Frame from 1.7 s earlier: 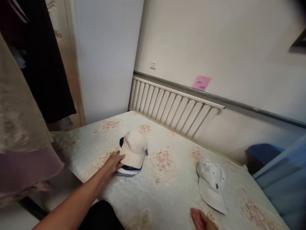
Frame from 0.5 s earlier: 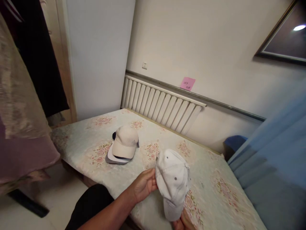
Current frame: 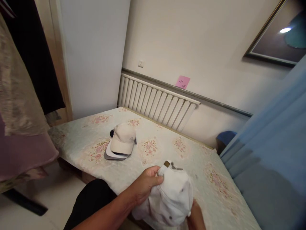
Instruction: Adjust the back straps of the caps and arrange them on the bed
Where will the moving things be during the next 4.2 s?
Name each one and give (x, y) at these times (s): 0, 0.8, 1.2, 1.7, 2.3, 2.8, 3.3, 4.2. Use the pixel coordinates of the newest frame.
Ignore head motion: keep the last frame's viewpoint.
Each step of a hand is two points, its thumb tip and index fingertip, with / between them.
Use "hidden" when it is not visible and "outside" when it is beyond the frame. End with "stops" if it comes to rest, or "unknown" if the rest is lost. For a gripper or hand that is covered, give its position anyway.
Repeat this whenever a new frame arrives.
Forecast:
white baseball cap with dark logo: (171, 197) (170, 224) (167, 228) outside outside (152, 202) (142, 164) (124, 138)
left hand: (165, 180)/(168, 175) (174, 201)/(176, 200) (172, 196)/(172, 204) (167, 204)/(168, 204) (167, 191)/(166, 197) (152, 163)/(153, 162) (128, 162)/(131, 167) (130, 174)/(133, 177)

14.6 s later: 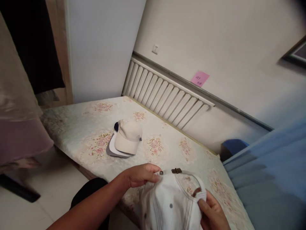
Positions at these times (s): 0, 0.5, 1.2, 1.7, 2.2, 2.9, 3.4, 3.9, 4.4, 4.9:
white baseball cap with dark logo: (172, 203) outside (205, 199) (174, 212) (173, 205) (174, 207) (175, 204) (176, 202) (177, 212) (180, 218)
left hand: (160, 180)/(162, 180) (186, 207)/(179, 203) (211, 167)/(214, 169) (179, 204)/(177, 205) (178, 216)/(176, 217) (182, 223)/(184, 224) (183, 225)/(183, 225) outside/(185, 226) (179, 218)/(179, 210) (176, 215)/(176, 208)
right hand: (197, 197)/(191, 185) (208, 222)/(200, 217) (245, 188)/(242, 186) (196, 209)/(192, 213) (182, 220)/(180, 219) (186, 220)/(180, 224) (187, 223)/(184, 227) (191, 224)/outside (206, 219)/(196, 210) (217, 224)/(206, 221)

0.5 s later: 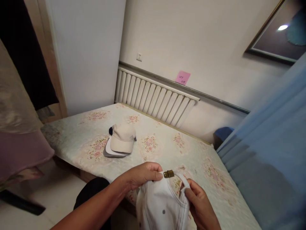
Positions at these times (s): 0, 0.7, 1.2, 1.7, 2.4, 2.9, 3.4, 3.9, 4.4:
white baseball cap with dark logo: (163, 204) (180, 171) (163, 190) (162, 186) (163, 186) (164, 184) (165, 183) (165, 190) (166, 192)
left hand: (163, 177)/(161, 177) (182, 146)/(185, 148) (167, 183)/(165, 185) (166, 193)/(165, 194) (169, 197)/(171, 198) (170, 199)/(171, 199) (172, 203)/(173, 200) (167, 194)/(167, 189) (162, 191)/(163, 186)
right hand: (182, 187)/(179, 187) (209, 158)/(208, 157) (180, 185)/(178, 189) (170, 195)/(168, 195) (172, 194)/(169, 199) (173, 196)/(172, 201) (176, 196)/(176, 207) (187, 189)/(181, 186) (193, 191)/(187, 191)

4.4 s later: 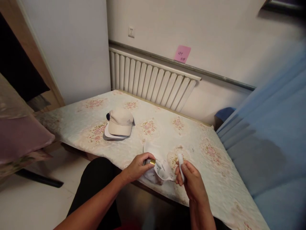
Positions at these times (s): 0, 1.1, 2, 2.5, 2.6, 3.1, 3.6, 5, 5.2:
left hand: (154, 164)/(155, 161) (152, 167)/(155, 164) (153, 168)/(156, 165) (155, 171)/(156, 168) (156, 172)/(156, 168) stops
right hand: (182, 163)/(177, 164) (161, 167)/(162, 172) (160, 167)/(161, 174) (157, 169)/(159, 175) (158, 170)/(160, 175) (157, 169)/(159, 175) (157, 170)/(159, 177) stops

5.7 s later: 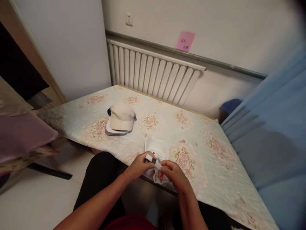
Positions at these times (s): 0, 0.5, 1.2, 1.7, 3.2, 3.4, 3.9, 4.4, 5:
white baseball cap with dark logo: (157, 160) (157, 161) (155, 161) (157, 163) stops
left hand: (157, 166)/(156, 160) (151, 165)/(153, 163) (153, 151)/(156, 161) (157, 167)/(159, 166) (157, 167)/(159, 163) (157, 169)/(160, 162) (149, 169)/(154, 165) (151, 167)/(155, 166) (155, 169)/(153, 169)
right hand: (160, 168)/(157, 168) (165, 167)/(165, 170) (166, 167)/(165, 169) (167, 166)/(166, 167) (161, 171)/(159, 161) (158, 171)/(155, 162) (160, 170)/(157, 168) stops

